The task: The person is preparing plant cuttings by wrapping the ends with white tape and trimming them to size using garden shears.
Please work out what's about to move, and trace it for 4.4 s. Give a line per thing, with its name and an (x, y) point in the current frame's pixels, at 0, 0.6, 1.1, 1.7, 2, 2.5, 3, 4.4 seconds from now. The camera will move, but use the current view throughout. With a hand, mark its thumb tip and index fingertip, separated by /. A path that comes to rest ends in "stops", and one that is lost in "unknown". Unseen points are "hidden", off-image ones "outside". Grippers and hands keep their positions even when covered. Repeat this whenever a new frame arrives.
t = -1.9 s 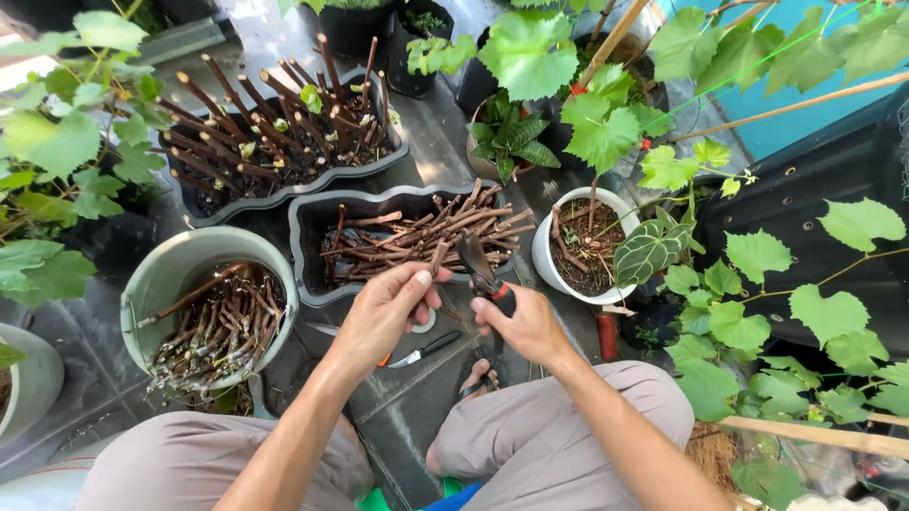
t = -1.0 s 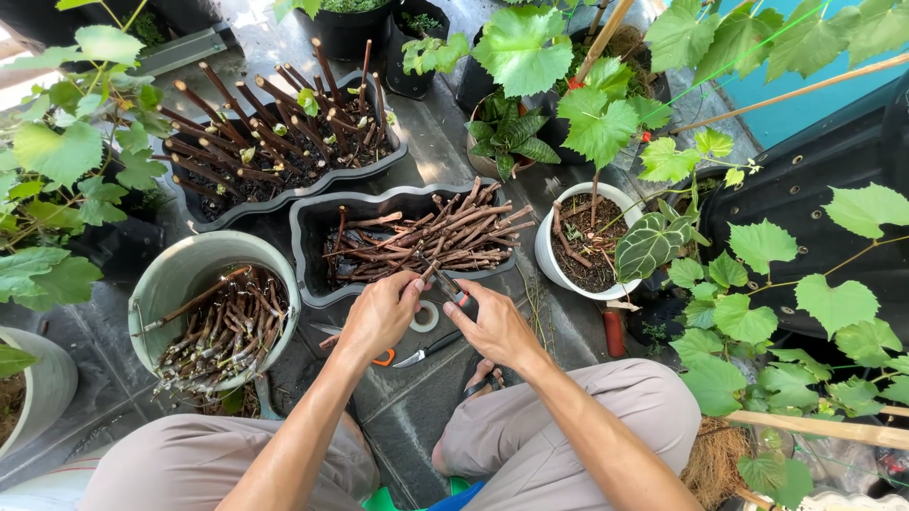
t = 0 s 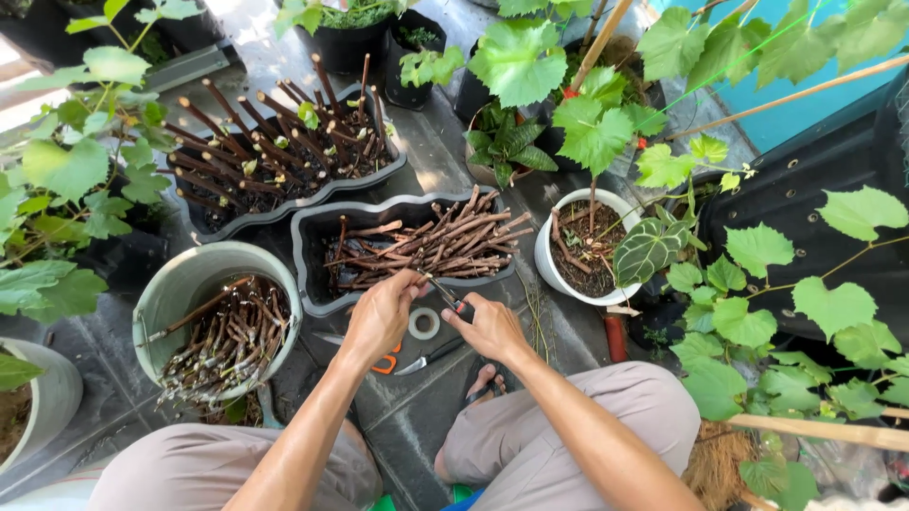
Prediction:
short brown vine cutting: (422, 280) (411, 261) (413, 264) (417, 278) stops
black pruning shears with orange accent: (454, 302) (422, 400) stops
black-handled knife: (429, 358) (429, 358) (445, 328) (469, 286) (455, 291) (444, 297) stops
left hand: (411, 289)/(424, 292) (404, 272)/(423, 272) (410, 269)/(418, 266) (412, 276)/(434, 274) stops
right hand: (447, 316)/(464, 315) (425, 375)/(437, 367) (429, 361)/(427, 350) (471, 287)/(444, 261) (462, 287)/(435, 259) (455, 293)/(427, 274) (452, 296)/(427, 278) (451, 292)/(424, 270)

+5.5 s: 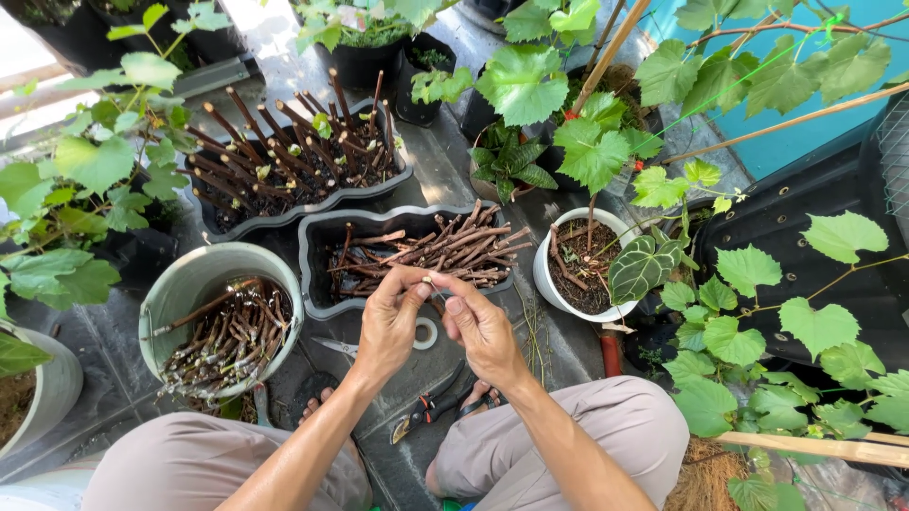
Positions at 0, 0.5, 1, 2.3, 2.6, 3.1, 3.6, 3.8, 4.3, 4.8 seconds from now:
black-handled knife: (445, 302) (448, 305) (448, 303) hidden hidden (448, 305) (452, 315) (458, 331) (448, 305) (454, 330)

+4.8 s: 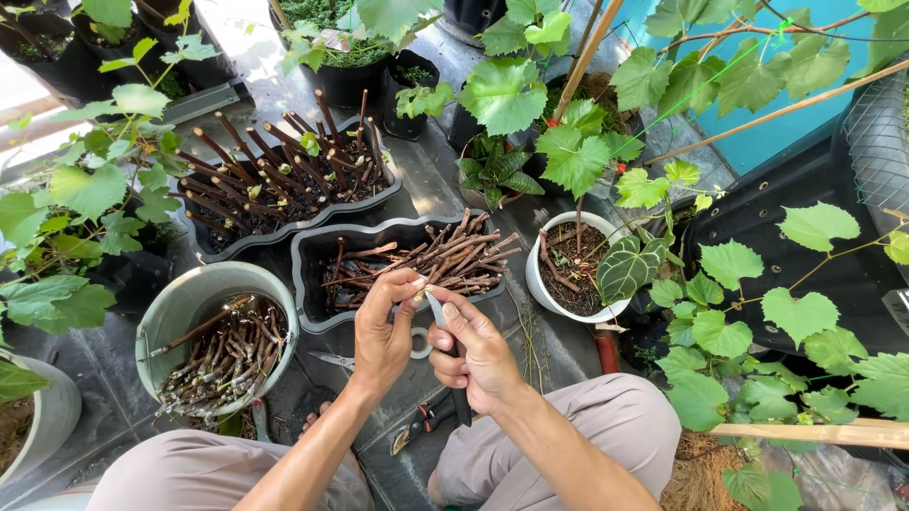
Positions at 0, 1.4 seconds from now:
short brown vine cutting: (419, 294) (369, 291)
left hand: (419, 292)/(425, 283) (387, 266)/(406, 267)
right hand: (450, 307)/(430, 288) (468, 343)/(468, 340)

